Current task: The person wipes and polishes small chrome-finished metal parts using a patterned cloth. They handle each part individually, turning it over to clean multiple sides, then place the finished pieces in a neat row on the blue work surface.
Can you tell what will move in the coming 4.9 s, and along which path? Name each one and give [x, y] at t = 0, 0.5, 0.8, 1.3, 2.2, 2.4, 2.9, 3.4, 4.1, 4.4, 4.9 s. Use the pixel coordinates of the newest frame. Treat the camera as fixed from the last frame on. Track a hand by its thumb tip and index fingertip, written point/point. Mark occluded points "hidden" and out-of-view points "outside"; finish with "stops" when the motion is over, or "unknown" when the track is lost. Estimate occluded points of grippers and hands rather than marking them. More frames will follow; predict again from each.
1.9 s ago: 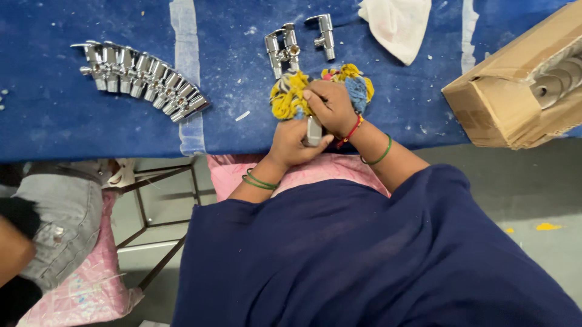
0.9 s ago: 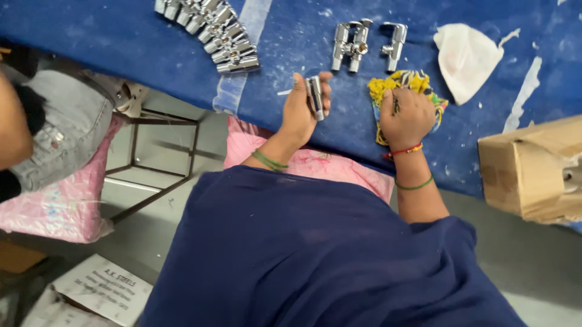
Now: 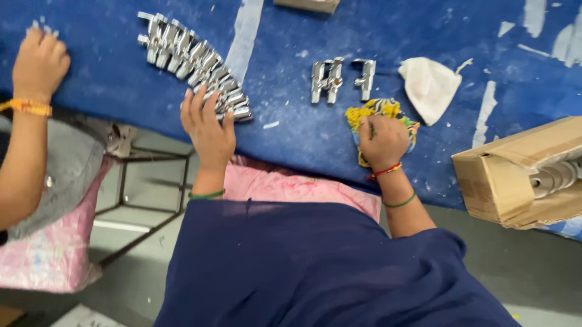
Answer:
yellow patterned cloth: [377, 118] [381, 116] [382, 115] [382, 116] [377, 119] [372, 123] [375, 141] [367, 138] [372, 135] [380, 130] [355, 135]
chrome angle valve: [317, 82] [317, 82] [323, 77] [315, 96] [321, 139] [325, 144] hidden hidden hidden [320, 141] [311, 133]
left hand: [232, 111]/[217, 97] [326, 99]/[317, 67] [337, 105]/[331, 81] [325, 102]/[308, 76] [341, 147]/[334, 121] [345, 150]/[337, 134] [343, 152]/[343, 140] [342, 149]/[351, 143] [336, 147]/[344, 136] [337, 142]/[335, 135] [288, 107]/[305, 86]
right hand: [364, 119]/[367, 122] [363, 118]/[367, 122] [364, 118]/[368, 121] [363, 118]/[367, 121] [362, 120]/[366, 122] [372, 113]/[373, 116] [319, 138]/[327, 135] [306, 148]/[307, 147] [302, 138]/[306, 138] [346, 100]/[345, 100] [302, 129]/[306, 107]

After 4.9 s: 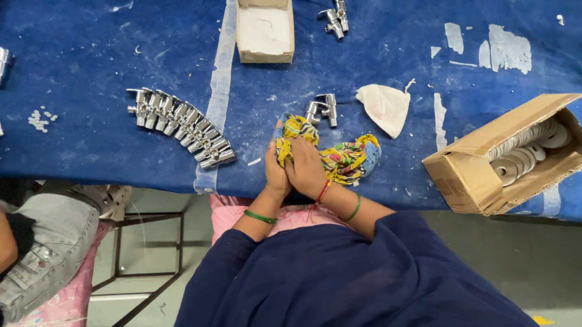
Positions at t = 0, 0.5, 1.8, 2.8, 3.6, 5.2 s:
yellow patterned cloth: [335, 156] [341, 152] [337, 156] [346, 152] [350, 139] [325, 151]
chrome angle valve: [296, 162] [286, 156] [288, 141] hidden [331, 170] hidden
left hand: [271, 142]/[284, 122] [268, 139]/[292, 122] [277, 136]/[298, 131] [330, 173]/[328, 163] [339, 177]/[333, 168] [279, 112]/[314, 115]
right hand: [287, 159]/[287, 140] [293, 148]/[293, 150] [293, 149]/[283, 152] [305, 161]/[302, 154] [307, 132]/[302, 131] [289, 147]/[287, 121]

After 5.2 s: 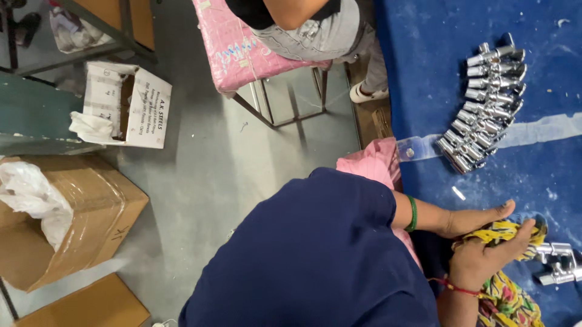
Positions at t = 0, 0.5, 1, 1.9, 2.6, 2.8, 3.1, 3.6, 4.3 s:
yellow patterned cloth: [500, 277] [509, 284] [497, 284] [499, 283] [478, 270] [472, 267] [472, 268] [480, 269] [480, 271]
chrome angle valve: hidden [510, 235] [476, 225] [479, 213] [481, 219] [474, 213] [467, 208] [431, 194] hidden
left hand: [507, 204]/[514, 243] [515, 237]/[526, 236] [478, 210]/[493, 225] [486, 203]/[499, 207] [493, 211]/[500, 210] [487, 200]/[497, 210] [479, 191]/[491, 211] [432, 203]/[447, 208] [446, 219]/[459, 224]
right hand: [484, 231]/[522, 225] [520, 248]/[520, 238] [470, 239]/[498, 230] [464, 231]/[489, 223] [444, 221]/[468, 213] [446, 216]/[457, 207] [446, 215]/[455, 203] [445, 218]/[455, 214] [442, 228]/[454, 222]

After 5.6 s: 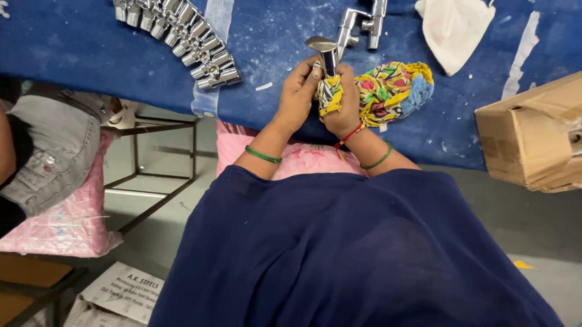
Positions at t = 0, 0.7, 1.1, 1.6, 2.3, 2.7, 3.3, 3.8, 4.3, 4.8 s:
yellow patterned cloth: [380, 93] [376, 98] [376, 97] [378, 97] [369, 98] [373, 97] [370, 98] [370, 96] [373, 92] [368, 91]
chrome angle valve: [326, 62] [299, 57] [299, 58] [327, 83] [313, 75] [311, 76] [305, 58] [319, 69] [328, 79] [329, 69]
left hand: [318, 71]/[325, 58] [283, 61]/[301, 68] [284, 59]/[299, 74] [309, 72]/[325, 74] [303, 59]/[316, 74] [300, 61]/[318, 72] [289, 55]/[300, 73] [295, 61]/[313, 79] [305, 68]/[329, 70] [308, 80]/[308, 79]
right hand: [323, 87]/[329, 71] [316, 90]/[323, 91] [319, 91]/[325, 93] [323, 83]/[330, 54] [315, 88]/[308, 63] [317, 81]/[308, 62] [321, 80]/[317, 44] [325, 81]/[317, 52] [328, 79]/[328, 51] [328, 73]/[335, 45]

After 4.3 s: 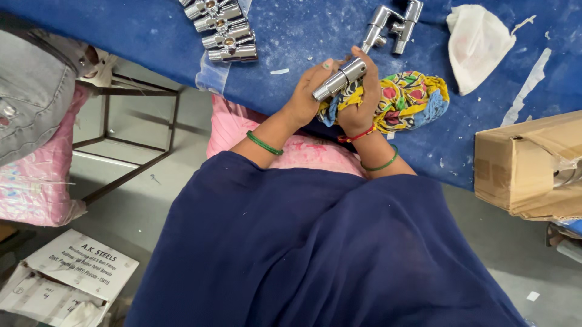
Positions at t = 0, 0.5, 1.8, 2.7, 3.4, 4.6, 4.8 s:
yellow patterned cloth: [393, 101] [388, 99] [371, 99] [500, 73] [403, 83] [384, 104] [384, 103]
chrome angle valve: [339, 79] [340, 71] [237, 78] stops
left hand: [326, 64]/[348, 70] [331, 77]/[328, 76] [282, 109]/[270, 87] [327, 63]/[328, 55] [331, 72]/[331, 65] [319, 52]/[342, 48] [321, 55]/[344, 50]
right hand: [349, 79]/[356, 51] [351, 73]/[363, 46] [345, 71]/[342, 53] [538, 54]/[578, 39] [345, 42]/[358, 16] [325, 70]/[322, 45] [323, 62]/[329, 51]

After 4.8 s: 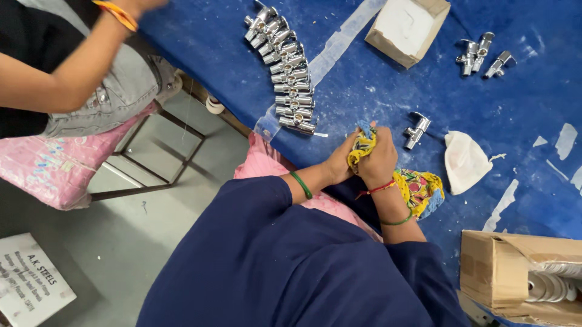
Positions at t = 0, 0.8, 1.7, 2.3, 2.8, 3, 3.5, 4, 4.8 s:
yellow patterned cloth: [402, 180] [402, 183] [402, 189] [405, 188] [403, 194] [403, 196] [402, 204] [423, 210] [411, 198]
chrome angle valve: hidden hidden [373, 137] [357, 153] [356, 153] [355, 157] [362, 156] [356, 155] hidden
left hand: [356, 133]/[374, 136] [359, 129]/[376, 124] [361, 134]/[372, 123] [354, 135]/[372, 131] [346, 135]/[372, 137] [344, 136]/[372, 141] [357, 147]/[368, 141] [365, 167]/[366, 154] [363, 202]/[375, 190]
right hand: [363, 136]/[370, 131] [362, 148]/[376, 126] [367, 156]/[377, 137] [375, 157]/[372, 143] [373, 159]/[368, 151] [369, 168]/[365, 156] [359, 174]/[368, 161] [379, 183]/[393, 173] [356, 183]/[355, 166]

